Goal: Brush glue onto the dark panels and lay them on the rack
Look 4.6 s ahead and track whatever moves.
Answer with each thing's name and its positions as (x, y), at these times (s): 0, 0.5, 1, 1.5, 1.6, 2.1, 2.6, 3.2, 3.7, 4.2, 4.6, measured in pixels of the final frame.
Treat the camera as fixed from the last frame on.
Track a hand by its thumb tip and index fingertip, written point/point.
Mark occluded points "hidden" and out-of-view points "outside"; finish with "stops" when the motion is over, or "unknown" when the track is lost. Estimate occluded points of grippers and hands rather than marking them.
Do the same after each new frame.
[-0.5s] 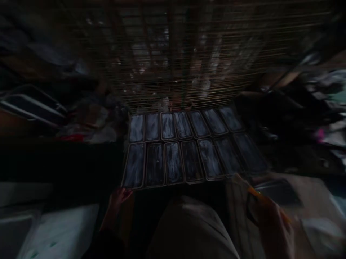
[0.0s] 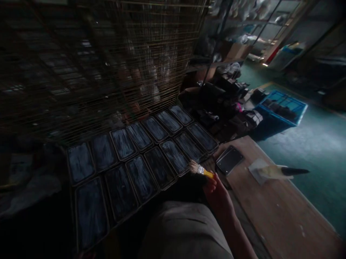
yellow-handled glue brush: (203, 171) (241, 174) (281, 182) (277, 176) (274, 172) (263, 170) (264, 170) (268, 170) (294, 176) stops
right hand: (214, 175)/(212, 173) (245, 173)/(246, 177) (284, 182)/(287, 188) (281, 175)/(284, 178) (278, 173)/(280, 176) (270, 170)/(267, 171) (275, 173)/(266, 171) (285, 177)/(275, 173) (305, 185)/(296, 184) (316, 189)/(308, 186) (314, 187)/(306, 187)

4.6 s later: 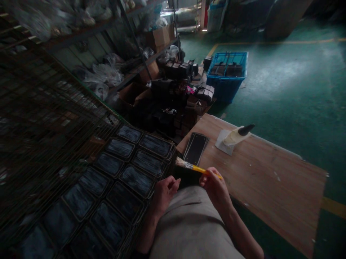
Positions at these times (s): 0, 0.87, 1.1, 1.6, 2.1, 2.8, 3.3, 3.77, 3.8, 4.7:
yellow-handled glue brush: (197, 168) (193, 171) (194, 170) (193, 170) (193, 169) (190, 170) (186, 174) (186, 175) stops
left hand: (180, 181)/(177, 189) (184, 168)/(184, 171) (183, 169)/(184, 172) (183, 169)/(183, 173) (186, 174)/(182, 179) (178, 171)/(177, 170) (180, 167)/(179, 171) (179, 169)/(178, 172) (180, 169)/(179, 172) (181, 171)/(180, 175)
right hand: (210, 172)/(207, 173) (204, 178)/(203, 176) (205, 178)/(203, 177) (203, 179)/(201, 178) (200, 180)/(198, 172) (198, 183)/(192, 180) (195, 191)/(187, 185) (192, 190)/(189, 177) (193, 187)/(189, 176) (196, 181)/(187, 184)

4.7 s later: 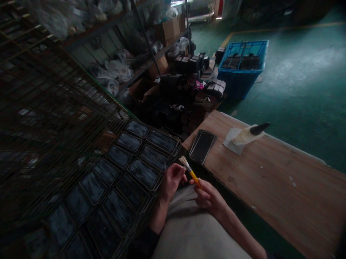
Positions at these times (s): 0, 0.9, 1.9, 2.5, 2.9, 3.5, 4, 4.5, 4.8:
yellow-handled glue brush: (192, 174) (196, 168) (193, 169) (192, 170) (192, 168) (186, 162) (183, 162) (182, 163) (178, 161)
left hand: (186, 169)/(184, 172) (187, 175)/(185, 179) (183, 168)/(185, 168) (176, 168)/(180, 168) (181, 170)/(180, 171) (181, 170)/(181, 174) (168, 168)/(170, 170) (173, 168)/(173, 168) (180, 165)/(183, 167)
right hand: (200, 179)/(191, 182) (201, 175)/(193, 175) (193, 176)/(191, 175) (192, 178)/(190, 176) (193, 176)/(189, 173) (181, 168)/(184, 172) (179, 166)/(182, 170) (179, 166)/(182, 168) (175, 166)/(176, 171)

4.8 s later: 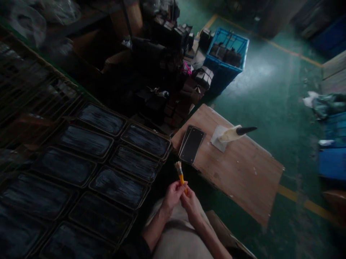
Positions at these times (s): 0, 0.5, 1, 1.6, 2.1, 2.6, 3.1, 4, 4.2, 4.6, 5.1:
yellow-handled glue brush: (181, 177) (204, 159) (233, 139) (228, 137) (231, 141) (233, 140) (235, 142) (231, 144) (231, 145) (234, 149) (234, 158)
left hand: (187, 184)/(187, 183) (205, 160)/(210, 161) (187, 155)/(184, 153) (185, 154)/(181, 154) (197, 147)/(198, 146) (205, 138)/(203, 138) (204, 139)/(204, 139) (205, 142)/(205, 142) (207, 144)/(206, 144) (206, 141)/(205, 142) (205, 140)/(204, 140)
right hand: (179, 186)/(178, 189) (208, 165)/(205, 161) (236, 140)/(234, 139) (229, 139)/(228, 138) (232, 143)/(231, 141) (236, 140)/(235, 141) (239, 143)/(237, 145) (236, 147)/(234, 147) (235, 148)/(234, 148) (238, 151)/(237, 154) (238, 152)/(237, 156)

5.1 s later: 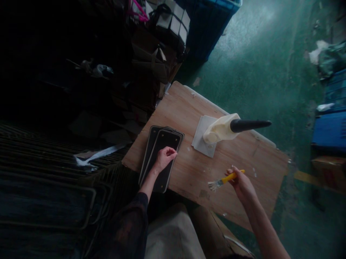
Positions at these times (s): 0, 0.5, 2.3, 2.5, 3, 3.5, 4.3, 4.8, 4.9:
yellow-handled glue brush: (227, 178) (180, 149) hidden (311, 225) (180, 163) (174, 150) (169, 151) (153, 189) (156, 174)
left hand: (178, 154)/(176, 153) (176, 153)/(175, 152) (165, 183)/(162, 178) (155, 197)/(151, 196) (143, 188)/(138, 189) (142, 186)/(138, 188) stops
right hand: (233, 167)/(232, 171) (178, 153)/(175, 148) unknown

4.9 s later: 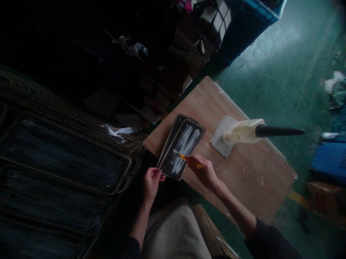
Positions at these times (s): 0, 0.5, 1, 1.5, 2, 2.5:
yellow-handled glue brush: (187, 158) (175, 174) (205, 141) (182, 188) (199, 139) (202, 135)
right hand: (188, 163)/(185, 160) (177, 180)/(174, 177) (205, 147)/(202, 143) (184, 193)/(181, 190) (200, 144)/(197, 141) (203, 143)/(200, 140)

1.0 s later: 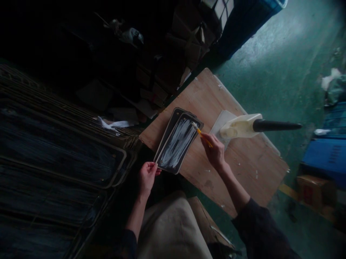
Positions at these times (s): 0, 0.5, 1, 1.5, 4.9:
yellow-handled glue brush: (202, 135) (179, 181) (196, 132) (200, 129) (193, 157)
left hand: (158, 163)/(155, 165) (158, 163)/(155, 164) (159, 163)/(155, 164) (159, 162)/(155, 164) (135, 235)/(134, 232)
right hand: (202, 140)/(200, 137) (180, 185)/(177, 183) (198, 137)/(195, 134) (200, 136)/(198, 133) (194, 167)/(194, 158)

